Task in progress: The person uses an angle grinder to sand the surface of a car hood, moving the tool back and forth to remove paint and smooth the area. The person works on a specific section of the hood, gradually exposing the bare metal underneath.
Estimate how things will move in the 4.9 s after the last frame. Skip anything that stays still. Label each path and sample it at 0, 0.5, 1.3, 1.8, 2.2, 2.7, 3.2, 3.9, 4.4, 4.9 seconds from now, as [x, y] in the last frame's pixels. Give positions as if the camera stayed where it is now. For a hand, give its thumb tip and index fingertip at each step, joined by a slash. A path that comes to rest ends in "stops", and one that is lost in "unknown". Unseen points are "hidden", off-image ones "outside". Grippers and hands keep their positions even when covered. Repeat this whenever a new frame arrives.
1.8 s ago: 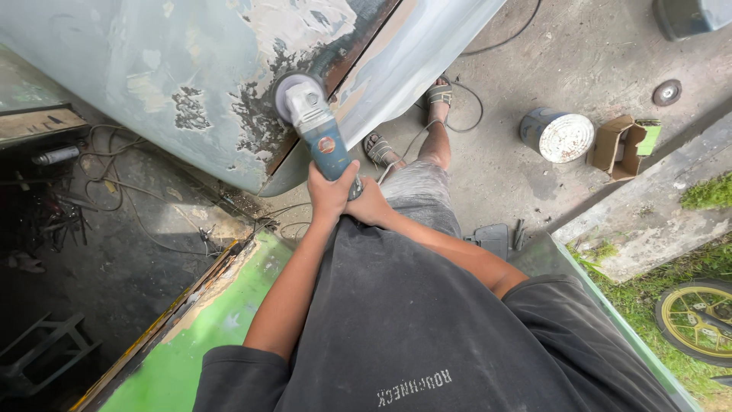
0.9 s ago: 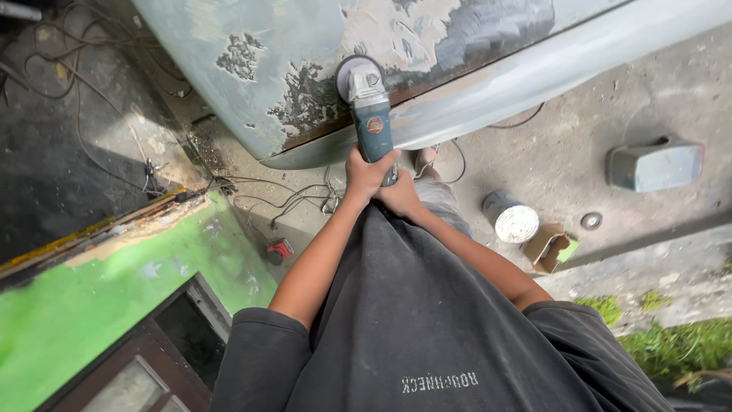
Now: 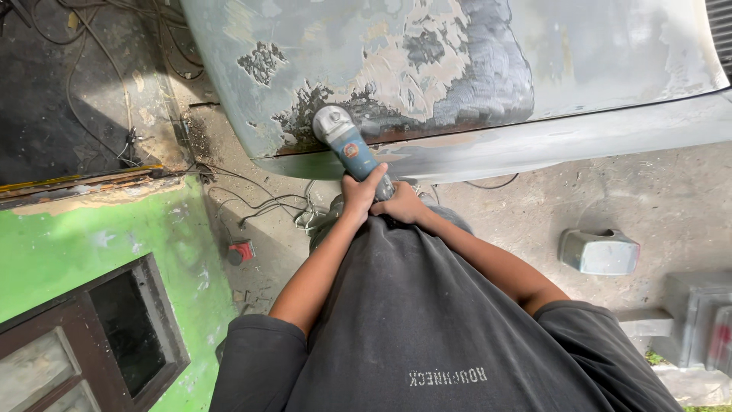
blue angle grinder: [349, 148] [369, 140] [368, 146] [371, 150] [383, 153] [375, 148] [387, 137] [415, 126] [427, 118] [435, 113]
left hand: [388, 166]/[369, 172] [402, 166]/[384, 170] [409, 169]/[389, 172] [411, 176]/[387, 175] [420, 179]/[395, 176] [419, 170]/[396, 172] [426, 165]/[400, 167] [444, 162]/[413, 158] [447, 155]/[420, 150] [461, 150]/[438, 143]
right hand: [371, 213]/[379, 202] [375, 210]/[385, 201] [385, 213]/[389, 204] [381, 216]/[387, 207] [388, 217]/[395, 209] [391, 213]/[397, 202] [394, 209]/[398, 197] [407, 200]/[414, 191] [416, 192]/[426, 187] [420, 188]/[434, 183]

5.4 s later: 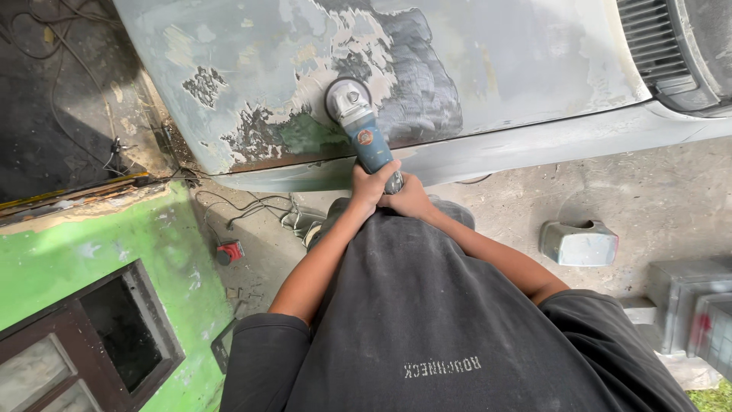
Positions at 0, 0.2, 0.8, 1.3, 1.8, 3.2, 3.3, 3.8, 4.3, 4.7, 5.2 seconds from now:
blue angle grinder: [363, 132] [363, 130] [374, 125] [381, 121] [384, 113] [390, 123] [380, 127] [388, 135] [379, 137] [382, 138] [374, 141]
left hand: [404, 164]/[383, 162] [405, 162]/[382, 160] [415, 160]/[390, 158] [419, 156]/[393, 153] [418, 148]/[391, 147] [417, 163]/[393, 156] [415, 167]/[391, 161] [418, 174]/[393, 167] [411, 178]/[389, 170] [407, 179]/[383, 167] [404, 181]/[381, 170]
right hand: [378, 201]/[385, 194] [380, 198]/[387, 192] [384, 196]/[392, 189] [391, 193]/[400, 189] [390, 185]/[404, 181] [379, 191]/[389, 190] [382, 196]/[393, 191] [382, 201]/[391, 197] [378, 203]/[385, 200] [371, 201]/[378, 200] [367, 203]/[373, 202]

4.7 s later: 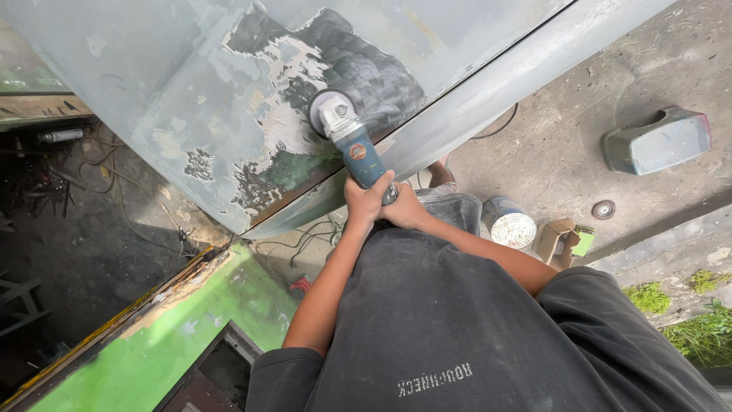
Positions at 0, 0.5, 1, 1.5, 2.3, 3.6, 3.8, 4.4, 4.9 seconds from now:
blue angle grinder: [352, 144] [346, 150] [364, 149] [330, 160] [344, 139] [343, 149] [351, 144] [343, 159] [354, 159]
left hand: [391, 173]/[369, 169] [388, 176]/[366, 173] [399, 183]/[375, 175] [375, 180]/[359, 180] [386, 153]/[372, 159] [384, 160]/[372, 167] [388, 160]/[375, 165] [382, 177]/[370, 179] [382, 184]/[369, 184]
right hand: [367, 207]/[375, 203] [365, 210]/[372, 206] [363, 211]/[371, 207] [359, 217]/[367, 211] [378, 206]/[387, 195] [382, 211]/[390, 197] [382, 211]/[391, 199] [372, 223]/[382, 211] [365, 226]/[376, 217]

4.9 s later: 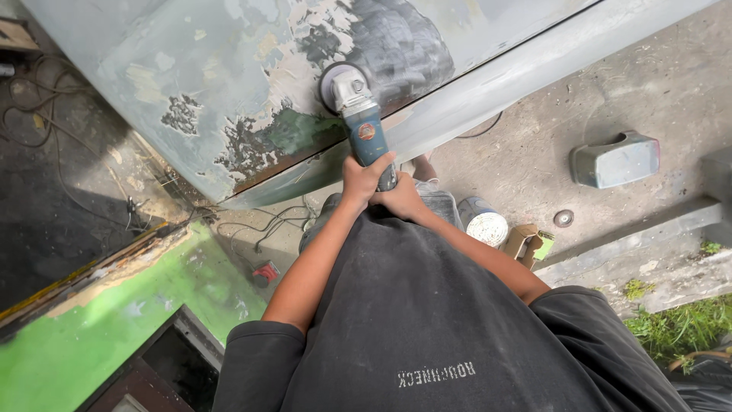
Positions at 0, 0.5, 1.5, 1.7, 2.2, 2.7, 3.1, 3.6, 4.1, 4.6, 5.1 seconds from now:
blue angle grinder: [364, 126] [347, 130] [346, 137] [354, 133] [332, 128] [338, 117] [331, 114] [336, 105] [333, 117] [338, 111] [333, 133]
left hand: [394, 153]/[376, 154] [385, 159]/[368, 160] [384, 167]/[367, 166] [387, 166]/[370, 163] [373, 154]/[357, 157] [381, 145]/[361, 147] [374, 131]/[353, 143] [384, 121]/[361, 134] [380, 130]/[361, 141] [382, 131]/[361, 139] [376, 154]/[358, 158]
right hand: [366, 200]/[378, 191] [359, 202]/[370, 194] [353, 209]/[363, 198] [352, 207]/[364, 198] [349, 200]/[358, 190] [354, 194]/[363, 182] [361, 186]/[370, 175] [369, 177]/[378, 167] [370, 183]/[377, 173] [364, 184]/[373, 175] [355, 201]/[366, 190]

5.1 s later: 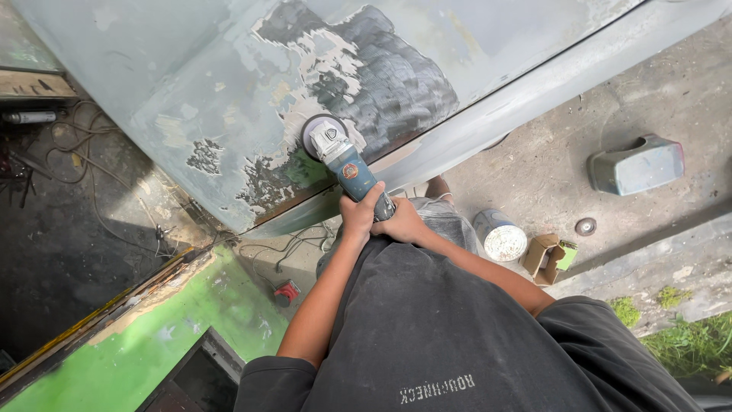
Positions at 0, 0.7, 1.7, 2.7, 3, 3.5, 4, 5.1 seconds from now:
blue angle grinder: [347, 166] [343, 169] [355, 171] [349, 181] [350, 183] [358, 184] [349, 188] [355, 194]
left hand: [389, 186]/[372, 189] [375, 195]/[362, 194] [380, 200]/[368, 194] [380, 211]/[365, 203] [384, 213]/[369, 208] [389, 214]/[369, 205] [383, 218]/[366, 211] [383, 226]/[368, 219]
right hand: [370, 230]/[380, 219] [350, 234]/[362, 226] [350, 234]/[362, 227] [353, 244]/[365, 235] [354, 247]/[367, 236] [354, 245]/[365, 237] [355, 249]/[366, 242] [353, 257]/[364, 248]

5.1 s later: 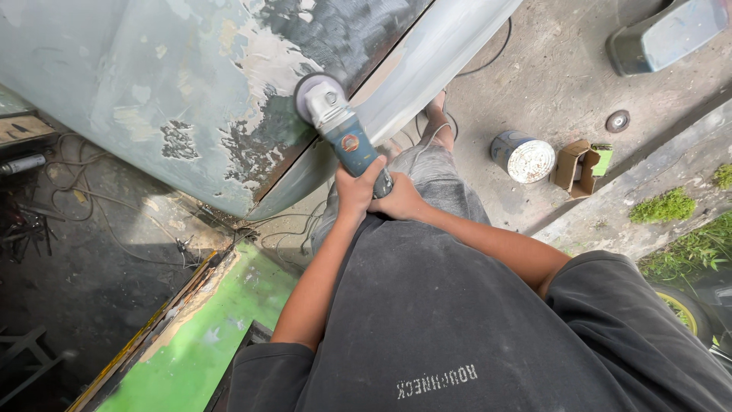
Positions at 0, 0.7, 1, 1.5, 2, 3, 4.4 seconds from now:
blue angle grinder: [344, 134] [342, 132] [323, 144] [333, 126] [346, 122] [347, 125] [341, 126]
left hand: [385, 158]/[368, 158] [389, 152]/[370, 153] [372, 151]/[360, 158] [381, 122]/[369, 135] [394, 112]/[380, 128] [392, 110]/[378, 130] [389, 126]/[370, 140]
right hand: [362, 205]/[372, 194] [365, 202]/[375, 190] [368, 203]/[373, 188] [387, 182]/[392, 166] [408, 173]/[413, 155] [412, 174]/[416, 157] [388, 186]/[393, 174]

